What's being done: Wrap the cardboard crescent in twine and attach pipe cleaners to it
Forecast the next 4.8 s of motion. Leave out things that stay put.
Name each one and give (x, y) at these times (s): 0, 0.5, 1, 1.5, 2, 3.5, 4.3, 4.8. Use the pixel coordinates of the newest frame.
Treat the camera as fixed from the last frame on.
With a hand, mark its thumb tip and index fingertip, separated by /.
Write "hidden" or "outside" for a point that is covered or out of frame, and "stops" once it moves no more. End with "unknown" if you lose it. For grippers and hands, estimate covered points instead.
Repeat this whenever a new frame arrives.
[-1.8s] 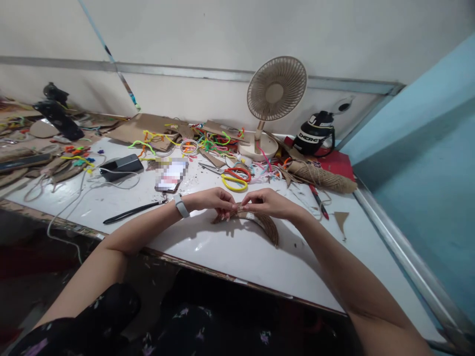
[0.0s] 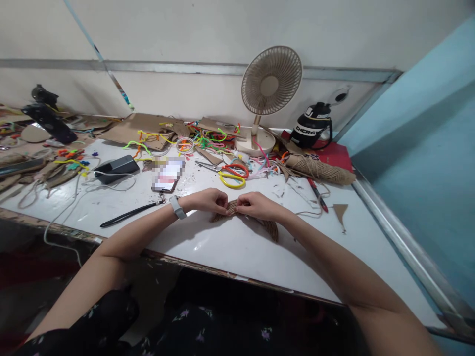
twine-wrapped cardboard crescent: (235, 208) (234, 208) (234, 207) (235, 206) (238, 206) (241, 205) (244, 205) (247, 205)
left hand: (229, 214)/(223, 212) (230, 214)/(224, 212) (228, 214)/(223, 212) (234, 212)/(223, 212) (232, 213)/(224, 212) (236, 247)/(241, 210) (237, 251)/(239, 211) (246, 208)/(239, 205)
right hand: (236, 209)/(239, 212) (237, 208)/(241, 210) (237, 208)/(243, 209) (237, 208)/(243, 210) (244, 208)/(247, 209) (243, 209)/(247, 210) (250, 209)/(253, 210) (250, 210)/(252, 210)

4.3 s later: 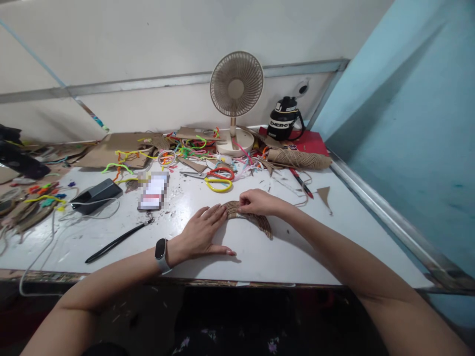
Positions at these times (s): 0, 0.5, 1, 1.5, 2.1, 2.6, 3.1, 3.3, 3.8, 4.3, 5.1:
twine-wrapped cardboard crescent: (233, 208) (236, 207) (238, 207) (240, 206) (242, 207) (241, 206) (241, 206) (241, 206) (242, 205) (245, 204) (249, 201)
left hand: (232, 256)/(229, 214) (235, 210)/(229, 208) (234, 211)/(230, 209) (235, 212)/(231, 212) (244, 210)/(230, 211) (245, 211)/(229, 213) (246, 210)/(229, 214) (246, 210)/(229, 214) (244, 210)/(229, 214) (244, 207)/(239, 206) (248, 225)/(250, 205)
right hand: (239, 210)/(243, 210) (239, 211)/(242, 210) (244, 206)/(247, 207) (248, 210)/(250, 210) (248, 210)/(250, 210) (251, 213)/(254, 213) (252, 210)/(254, 210) (252, 210)/(254, 210) (252, 208)/(254, 208) (251, 208)/(255, 209) (257, 205)/(259, 206)

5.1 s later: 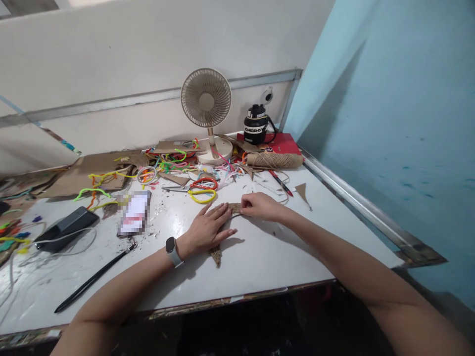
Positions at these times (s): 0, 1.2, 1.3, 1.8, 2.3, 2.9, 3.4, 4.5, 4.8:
twine-wrapped cardboard crescent: (233, 209) (237, 208) (238, 209) (238, 209) (224, 218) (219, 233) (208, 243) (205, 238) (206, 217)
scissors with red and yellow handles: (200, 191) (200, 191) (200, 191) (200, 191) (200, 191) (200, 191) (200, 191) (202, 172) (237, 171)
left hand: (234, 233)/(234, 212) (243, 236)/(245, 212) (243, 236)/(245, 212) (243, 236)/(245, 214) (226, 211)/(230, 191) (224, 207)/(224, 196) (222, 213)/(224, 212) (217, 206)/(218, 202) (204, 190)/(207, 195)
right hand: (241, 211)/(243, 212) (247, 213)/(250, 216) (247, 214)/(250, 217) (246, 215)/(248, 218) (245, 209)/(250, 204) (236, 213)/(224, 197) (229, 184)/(224, 177) (205, 174)/(212, 172) (220, 176)/(231, 180)

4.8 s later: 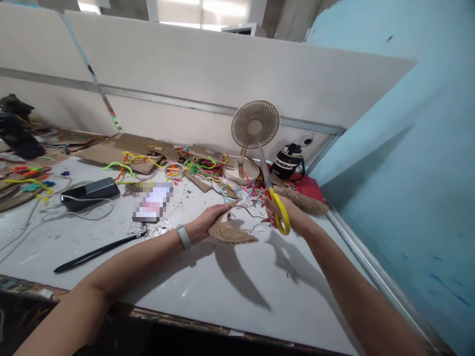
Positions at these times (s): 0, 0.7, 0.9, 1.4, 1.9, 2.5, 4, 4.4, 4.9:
twine-wrapped cardboard crescent: (226, 232) (216, 208) (218, 213) (224, 222) (227, 227) (228, 227) (198, 234) (237, 248) (256, 251)
scissors with red and yellow handles: (274, 201) (260, 227) (255, 222) (251, 218) (253, 219) (252, 223) (282, 219) (268, 198) (260, 200)
left hand: (233, 206)/(233, 211) (219, 189)/(219, 192) (223, 190)/(224, 192) (228, 197)/(227, 198) (230, 201)/(226, 201) (231, 201)/(227, 203) (230, 232)/(231, 229) (266, 256)/(273, 254) (262, 245)/(265, 242)
right hand: (258, 200)/(263, 206) (249, 236)/(258, 227) (246, 233)/(257, 221) (244, 232)/(257, 218) (244, 232)/(259, 224) (242, 233)/(259, 226) (270, 216)/(279, 217) (258, 203)/(258, 191) (236, 202)/(235, 198)

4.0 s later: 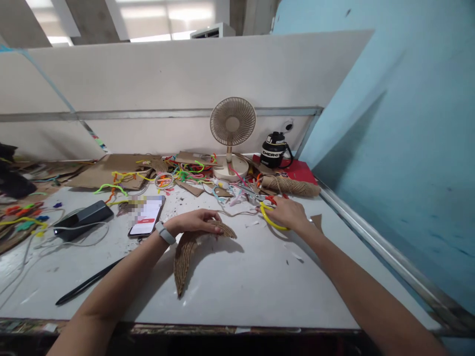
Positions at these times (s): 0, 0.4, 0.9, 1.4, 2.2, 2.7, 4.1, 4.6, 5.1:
twine-wrapped cardboard crescent: (190, 240) (232, 246) (249, 245) (246, 245) (241, 246) stops
scissors with red and yellow handles: (268, 209) (247, 190) (238, 192) stops
left hand: (221, 231)/(223, 229) (261, 248)/(268, 245) (253, 238)/(257, 235) (230, 286)/(237, 242) (229, 272)/(233, 243) (228, 266)/(233, 259) (228, 268)/(238, 261) (230, 278)/(238, 266) (231, 282)/(244, 265)
right hand: (262, 207)/(272, 207) (248, 197)/(247, 185) (227, 200)/(226, 197) (251, 194)/(255, 196) (250, 243)/(255, 246) (247, 241)/(250, 243) (244, 239)/(247, 241) (245, 238)/(248, 241) (249, 242)/(252, 244)

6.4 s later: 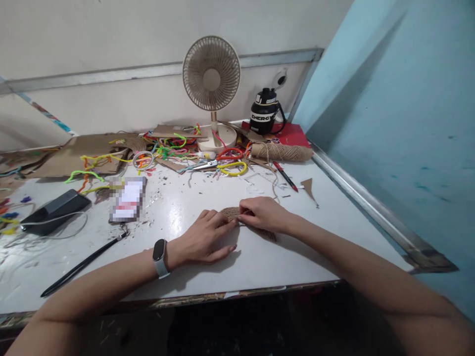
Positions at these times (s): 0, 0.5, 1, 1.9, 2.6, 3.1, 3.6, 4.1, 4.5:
left hand: (233, 250)/(240, 225) (232, 245)/(238, 225) (232, 244)/(238, 224) (236, 261)/(245, 215) (240, 256)/(230, 217) (235, 245)/(236, 212) stops

